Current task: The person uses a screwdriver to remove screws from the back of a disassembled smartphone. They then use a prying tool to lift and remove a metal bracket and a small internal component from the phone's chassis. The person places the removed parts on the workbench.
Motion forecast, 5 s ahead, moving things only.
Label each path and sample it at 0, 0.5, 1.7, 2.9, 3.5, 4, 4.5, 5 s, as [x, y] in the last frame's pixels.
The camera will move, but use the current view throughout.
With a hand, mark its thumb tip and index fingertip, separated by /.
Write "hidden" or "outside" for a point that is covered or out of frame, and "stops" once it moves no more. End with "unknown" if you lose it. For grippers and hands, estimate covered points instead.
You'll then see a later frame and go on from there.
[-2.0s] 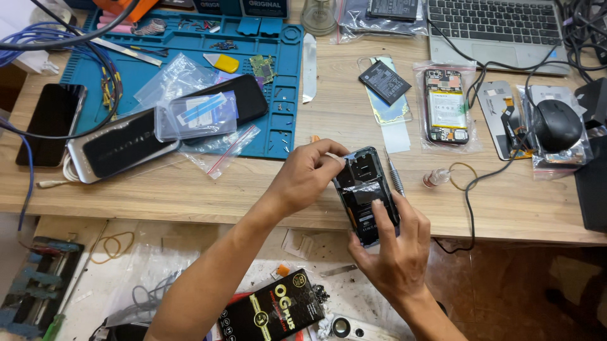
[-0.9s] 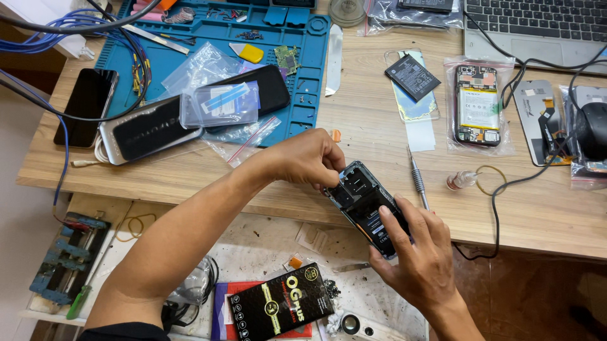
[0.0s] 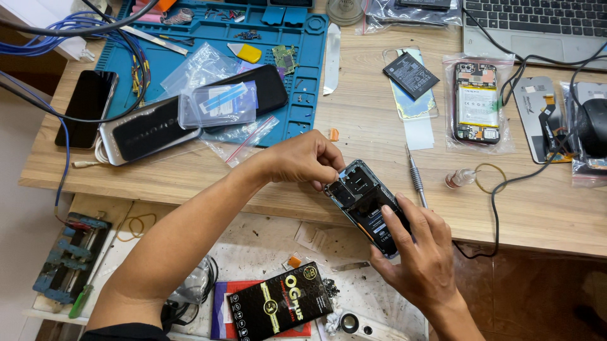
left hand: [334, 179]/[343, 184] [331, 179]/[339, 186] [340, 178]/[339, 187] [347, 172]/[360, 173] [335, 187]/[349, 191] [339, 183]/[347, 187] [334, 187]/[346, 192] [333, 188]/[346, 193]
right hand: [376, 240]/[385, 211] [376, 240]/[384, 211] [372, 248]/[388, 209] [373, 244]/[400, 208] [376, 245]/[394, 219] [376, 245]/[394, 219] [374, 246]/[392, 221] [377, 245]/[389, 222]

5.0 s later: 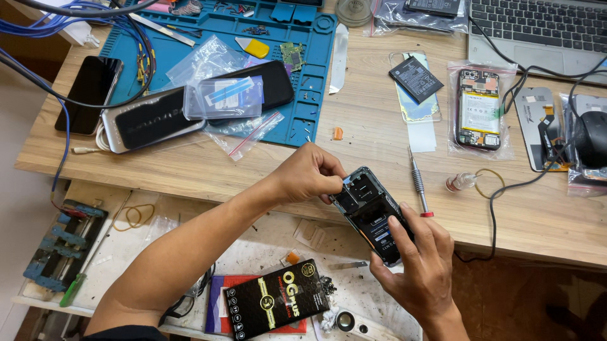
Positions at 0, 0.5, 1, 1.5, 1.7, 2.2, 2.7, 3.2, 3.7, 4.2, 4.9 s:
smartphone with back cover removed: [374, 215] [374, 215] [374, 214] [371, 217] [372, 216] [371, 216] [371, 217] [370, 217] [372, 218] [373, 220] [389, 212]
left hand: [337, 185]/[350, 191] [340, 184]/[350, 191] [342, 183]/[351, 190] [338, 186]/[347, 193] [340, 185]/[351, 191] [338, 186]/[348, 191] [340, 186]/[347, 193] [338, 186]/[346, 193] [349, 183]/[341, 193] [357, 176]/[338, 194] [336, 146]/[340, 167]
right hand: [378, 244]/[392, 221] [379, 245]/[394, 219] [379, 246]/[396, 218] [379, 246]/[390, 220] [379, 247]/[393, 219] [377, 249]/[392, 218] [377, 252]/[394, 218] [379, 252]/[392, 220] [379, 254]/[398, 218] [376, 258]/[398, 215] [384, 249]/[415, 208]

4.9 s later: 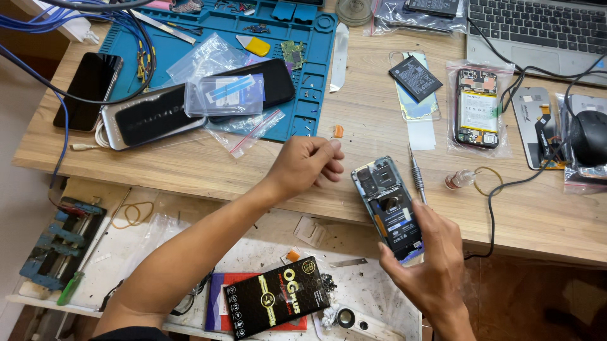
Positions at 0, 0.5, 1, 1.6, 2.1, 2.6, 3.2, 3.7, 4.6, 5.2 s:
smartphone with back cover removed: [389, 208] [383, 202] [380, 195] stops
silver precision screwdriver with red cap: [417, 177] [417, 177] [417, 177] [421, 174] [402, 174] [412, 164] [396, 170] [385, 164] hidden hidden
left hand: [337, 142]/[341, 164] [338, 149]/[338, 145] [343, 145]/[339, 154] [328, 163]/[333, 154] [330, 168]/[336, 157] [350, 236]/[364, 200] [364, 240]/[364, 214] [361, 240]/[362, 214] [361, 240]/[365, 215] [365, 242]/[367, 217]
right hand: [384, 244]/[416, 203] [376, 230]/[402, 193] [386, 211]/[414, 187] [426, 185]/[429, 173] [416, 187]/[410, 171] [418, 173]/[421, 162] [405, 174]/[398, 169] [390, 164]/[389, 166] [358, 152]/[394, 162] [370, 162]/[400, 156]

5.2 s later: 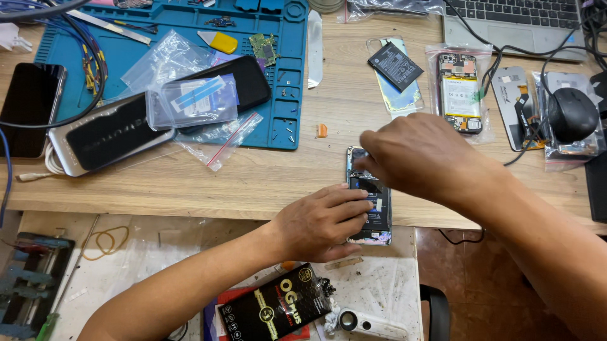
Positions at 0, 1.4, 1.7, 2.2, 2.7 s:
smartphone with back cover removed: [368, 195] [368, 195] [371, 196] [366, 181] [365, 149]
silver precision screwdriver with red cap: hidden [388, 121] [371, 106] [377, 107] [377, 107]
left hand: [362, 248]/[361, 222] [363, 251]/[365, 221] [365, 245]/[369, 221] [360, 221]/[372, 196] [339, 187]/[345, 161]
right hand: [359, 164]/[390, 156] [377, 121]/[381, 122] [376, 106]/[373, 104] [431, 158]/[420, 164] [384, 178]/[375, 157]

